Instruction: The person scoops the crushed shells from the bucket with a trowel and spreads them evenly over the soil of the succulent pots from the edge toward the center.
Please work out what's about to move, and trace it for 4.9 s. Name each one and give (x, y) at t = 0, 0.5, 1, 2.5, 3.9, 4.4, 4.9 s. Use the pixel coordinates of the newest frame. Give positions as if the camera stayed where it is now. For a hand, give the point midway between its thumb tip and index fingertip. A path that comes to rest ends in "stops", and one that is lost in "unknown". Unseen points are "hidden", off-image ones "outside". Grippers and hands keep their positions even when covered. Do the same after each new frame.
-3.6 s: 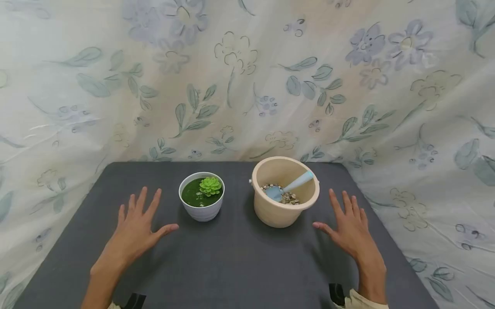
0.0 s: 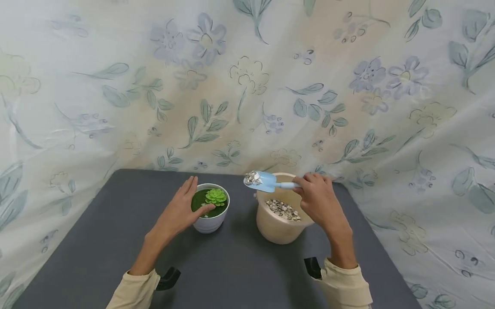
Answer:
light blue plastic trowel: (275, 185) (250, 184) (239, 186) (218, 181) (308, 183) (302, 198) (293, 201)
left hand: (205, 193) (190, 195) (190, 197) (197, 201) (223, 196) (270, 201) (271, 204)
right hand: (296, 187) (269, 186) (259, 188) (237, 178) (326, 182) (316, 195) (305, 200)

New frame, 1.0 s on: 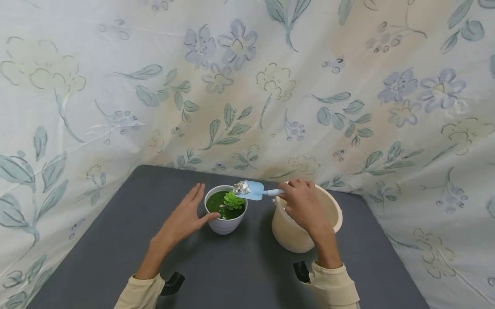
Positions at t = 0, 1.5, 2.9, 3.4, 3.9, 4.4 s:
light blue plastic trowel: (262, 192) (241, 186) (335, 193) (326, 208) (316, 210) (309, 212)
left hand: (211, 200) (217, 204) (245, 201) (291, 209) stops
right hand: (281, 195) (260, 183) (352, 193) (338, 206) (325, 209) (316, 210)

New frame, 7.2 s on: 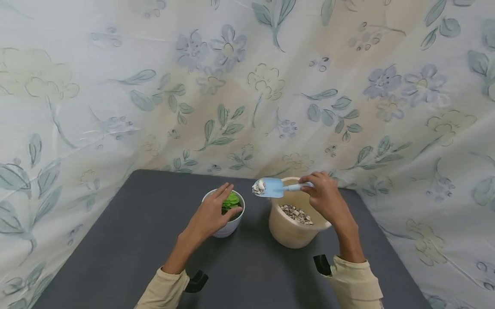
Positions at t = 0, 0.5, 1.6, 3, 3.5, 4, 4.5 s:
light blue plastic trowel: (282, 188) (261, 188) (230, 187) (302, 182) (321, 197) (320, 203) (314, 206)
left hand: (237, 198) (226, 197) (214, 205) (233, 200) (274, 202) (283, 207) (283, 207)
right hand: (302, 187) (278, 185) (243, 182) (322, 183) (338, 195) (335, 199) (325, 201)

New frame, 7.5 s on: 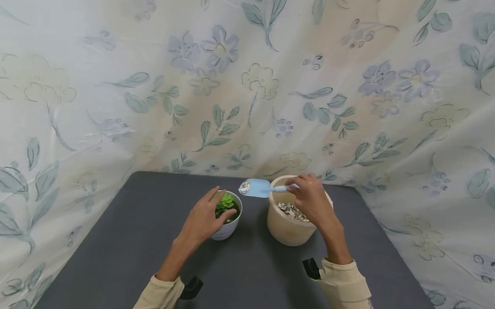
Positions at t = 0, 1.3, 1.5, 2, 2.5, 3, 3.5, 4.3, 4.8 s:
light blue plastic trowel: (269, 189) (229, 197) (228, 195) (230, 190) (271, 185) (314, 192) (314, 198) (300, 205) (301, 207)
left hand: (230, 202) (211, 208) (211, 209) (210, 208) (224, 201) (268, 201) (279, 205) stops
right hand: (288, 189) (243, 193) (241, 191) (245, 185) (292, 183) (336, 191) (333, 196) (314, 200) (316, 203)

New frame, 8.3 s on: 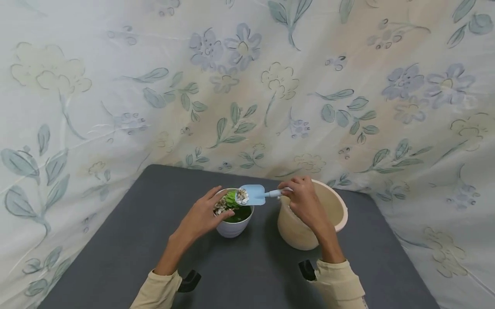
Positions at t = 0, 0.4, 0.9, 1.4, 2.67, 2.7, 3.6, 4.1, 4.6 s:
light blue plastic trowel: (264, 195) (251, 196) (243, 191) (243, 188) (332, 197) (332, 198) (317, 203) (310, 205) (316, 204)
left hand: (231, 203) (225, 205) (224, 204) (224, 203) (282, 197) (284, 197) (296, 208) stops
right hand: (282, 193) (267, 193) (257, 188) (257, 187) (351, 196) (350, 197) (330, 200) (324, 200) (333, 203)

